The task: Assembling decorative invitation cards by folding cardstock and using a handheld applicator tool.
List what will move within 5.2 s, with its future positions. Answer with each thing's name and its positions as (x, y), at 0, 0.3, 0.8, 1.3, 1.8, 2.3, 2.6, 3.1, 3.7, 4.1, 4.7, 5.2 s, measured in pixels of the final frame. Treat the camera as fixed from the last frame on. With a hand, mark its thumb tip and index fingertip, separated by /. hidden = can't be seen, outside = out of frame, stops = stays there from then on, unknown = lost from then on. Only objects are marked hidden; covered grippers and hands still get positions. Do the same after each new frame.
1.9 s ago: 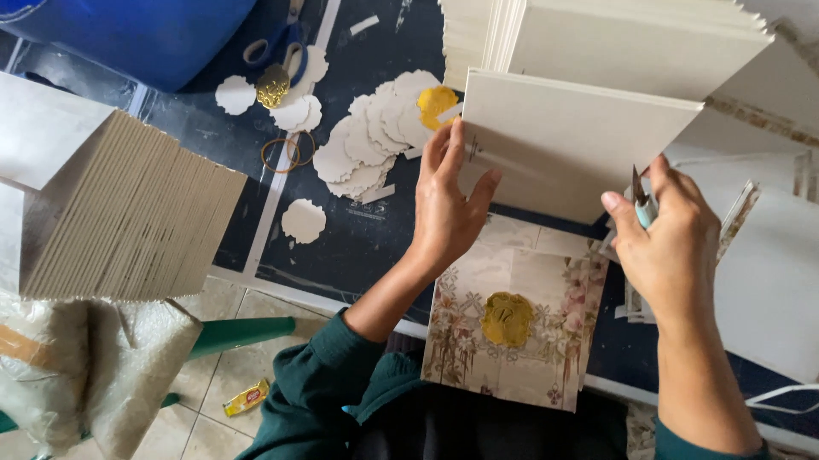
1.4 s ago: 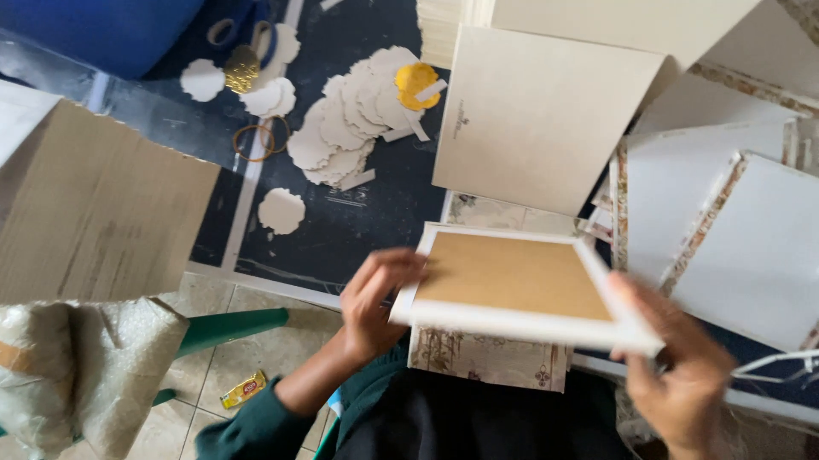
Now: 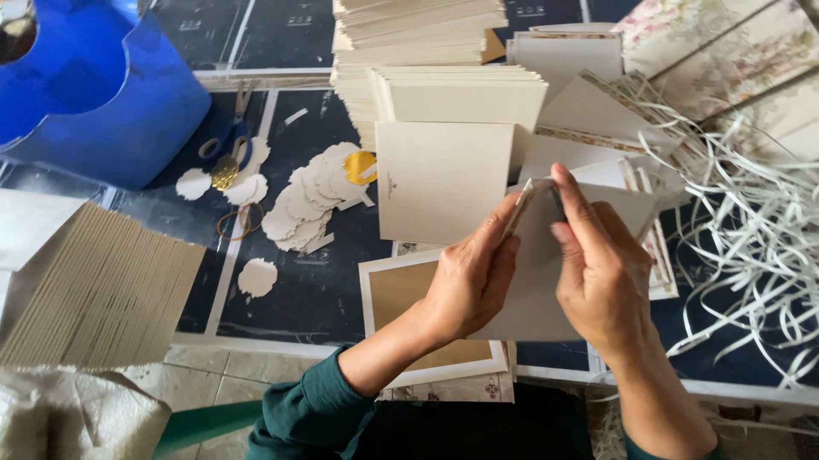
mint green utility knife: (555, 198) hidden hidden hidden (623, 297) (586, 338) (548, 353) (530, 308) (533, 313) (527, 311) (507, 317) (672, 269)
cream board with brown backing: (416, 313) (416, 313) (416, 313) (416, 313) (411, 318) (431, 249) (455, 276) hidden hidden hidden hidden hidden
cream board with brown backing: (444, 179) (444, 179) (444, 179) (444, 179) (444, 179) (444, 179) (444, 179) (444, 179) (444, 179) (444, 179) (449, 173) (442, 320)
floral gatefold cover with gold seal: (557, 262) (480, 236) (282, 192) (359, 253) (527, 231) (453, 314) (443, 338) (430, 295) (436, 297) (442, 301) (445, 310) (437, 386)
floral gatefold cover with gold seal: (646, 249) (646, 249) (646, 249) (646, 249) (646, 249) (646, 249) (646, 249) (646, 249) (646, 249) (646, 249) (646, 249) (595, 248)
left hand: (511, 244)/(519, 198) (409, 235)/(419, 180) (234, 234)/(203, 199) (304, 261)/(296, 214) (379, 305)/(362, 263) (391, 294)/(386, 289) (391, 319)/(386, 302) (388, 284)/(381, 260) (388, 282)/(386, 260) (389, 287)/(385, 265) (402, 198)/(391, 183) (380, 306)/(397, 298)
right hand: (569, 216)/(567, 170) (540, 273)/(518, 235) unknown

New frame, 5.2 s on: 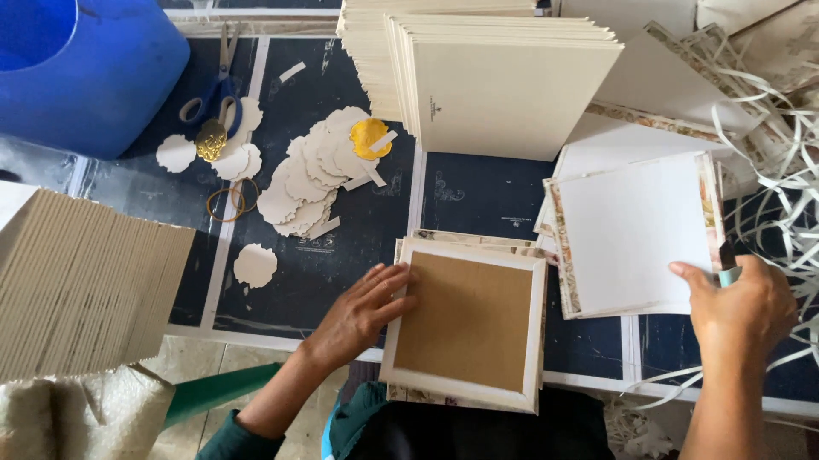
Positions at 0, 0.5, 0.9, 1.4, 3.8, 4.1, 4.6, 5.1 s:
mint green utility knife: (728, 270) (783, 284) (732, 265) (797, 236) (713, 364) (606, 342) (574, 329) (563, 326)
cream board with brown backing: (466, 322) (475, 329) (475, 329) (475, 329) (475, 329) (412, 282) hidden hidden
floral gatefold cover with gold seal: (636, 236) (624, 253) (612, 257) (693, 270) (609, 281) (483, 335) (469, 328) (468, 324)
floral gatefold cover with gold seal: hidden (709, 232) (680, 224) (645, 256) stops
left hand: (396, 304)/(416, 298) (652, 204)/(659, 120) (624, 176)/(605, 176) (604, 207)/(619, 149) (398, 296)/(410, 246) (411, 307)/(397, 272) (403, 306)/(396, 275) (400, 305)/(395, 274)
right hand: (672, 267)/(735, 271) (749, 255)/(771, 264) (697, 252)/(713, 261) (783, 269)/outside (701, 350)/(708, 323) (564, 319)/(585, 281) (543, 311)/(548, 279) (536, 315)/(541, 280)

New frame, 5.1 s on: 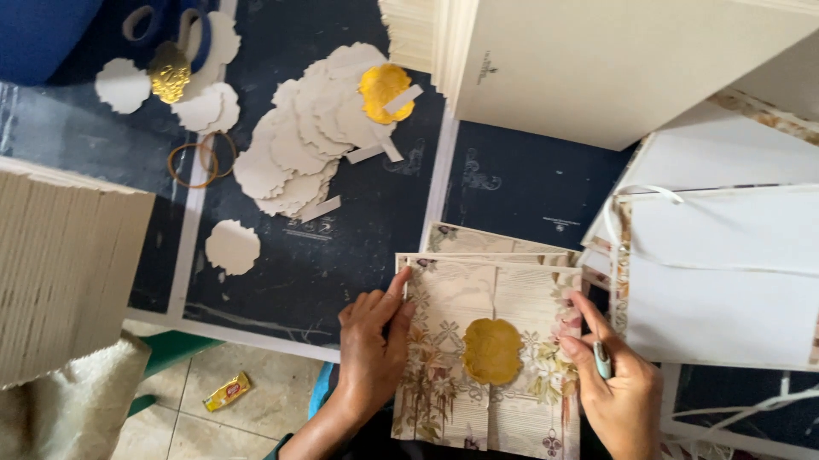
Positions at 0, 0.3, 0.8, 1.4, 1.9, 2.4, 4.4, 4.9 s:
mint green utility knife: (601, 358) (599, 352) (558, 333) (692, 110) outside hidden hidden hidden
cream board with brown backing: (601, 66) (601, 66) (601, 66) (587, 91) (589, 160) (485, 381) outside outside
floral gatefold cover with gold seal: (491, 351) (492, 350) (491, 353) (487, 374) (487, 374) (487, 374) hidden hidden
floral gatefold cover with gold seal: (719, 275) (719, 275) (719, 275) (719, 275) (719, 275) (719, 275) hidden outside
left hand: (407, 308)/(403, 269) (407, 310)/(401, 272) (423, 290)/(411, 287) (500, 36)/outside (484, 110)/(519, 103) (446, 419)/(442, 407) (645, 208)/(623, 211) unknown
right hand: (569, 338)/(581, 298) (565, 336)/(579, 292) (578, 351)/(560, 281) (646, 109)/(686, 76) (693, 17)/outside (574, 340)/(590, 281) unknown

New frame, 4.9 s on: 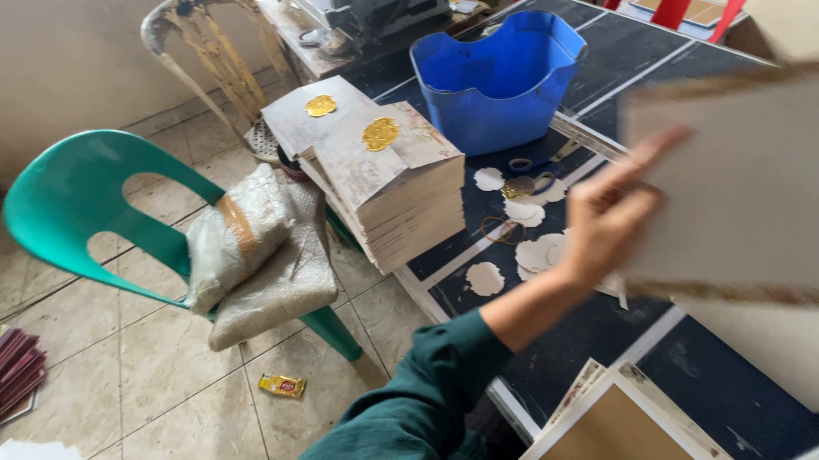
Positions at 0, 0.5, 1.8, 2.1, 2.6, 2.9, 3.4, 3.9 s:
cream board with brown backing: (761, 345) (761, 345) (761, 345) (761, 345) (761, 345) (761, 345) outside outside
floral gatefold cover with gold seal: (729, 185) (802, 408) outside outside outside outside outside outside
left hand: (653, 201)/(676, 135) (732, 383)/(797, 386) (609, 389)/(615, 364) (606, 385)/(617, 366) (601, 388)/(611, 365) (609, 395)/(618, 367) (780, 286)/(755, 227) (763, 275)/(749, 272)

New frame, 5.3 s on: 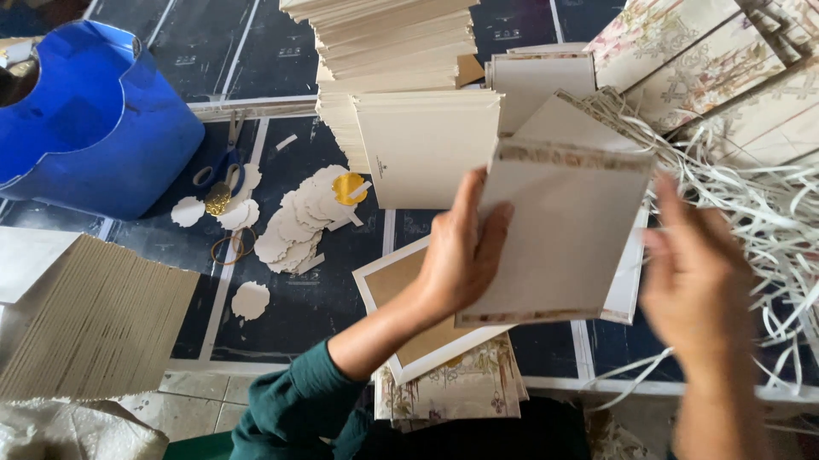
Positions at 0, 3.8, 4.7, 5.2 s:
floral gatefold cover with gold seal: (557, 233) (554, 282) (446, 337) (445, 340)
left hand: (505, 211)/(497, 179) (349, 248)/(305, 199) (380, 319)/(374, 292) (380, 320)/(373, 293)
right hand: (652, 234)/(665, 178) (667, 263)/(659, 277) (497, 293)/(500, 277) (501, 302)/(496, 284)

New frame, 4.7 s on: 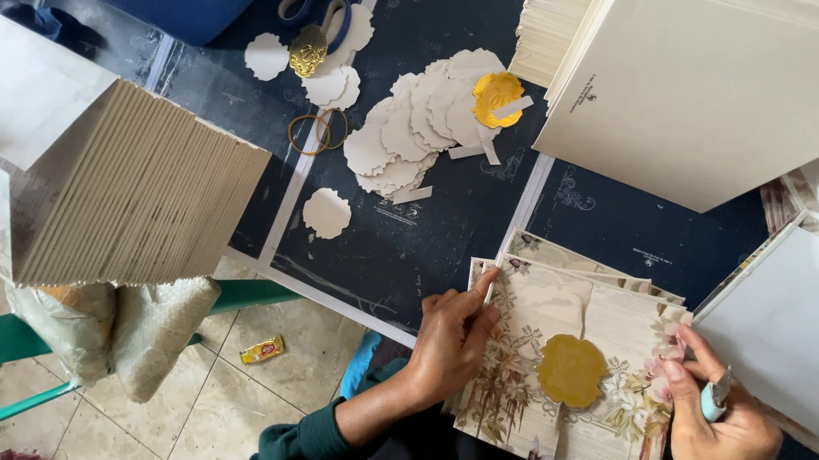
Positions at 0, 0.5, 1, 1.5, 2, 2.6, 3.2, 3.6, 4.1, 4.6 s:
mint green utility knife: (714, 397) (705, 393) (689, 387) outside outside outside outside outside outside outside
cream board with brown backing: (691, 96) (691, 96) (691, 96) (727, 98) (595, 399) (570, 405) stops
floral gatefold cover with gold seal: (572, 371) (567, 369) (563, 367) (544, 455) stops
floral gatefold cover with gold seal: (765, 319) (765, 319) (765, 319) (765, 319) (765, 319) (802, 345) outside outside outside outside
left hand: (492, 313)/(493, 268) (490, 312)/(489, 267) (488, 313)/(493, 271) (618, 122)/(588, 34) (489, 406)/(503, 391) (815, 301)/(767, 263) outside outside/(803, 454) outside/(773, 352) outside/(682, 424)
right hand: (677, 351)/(688, 325) (672, 361)/(677, 333) (661, 363)/(670, 324) (786, 193)/outside outside outside outside outside outside outside

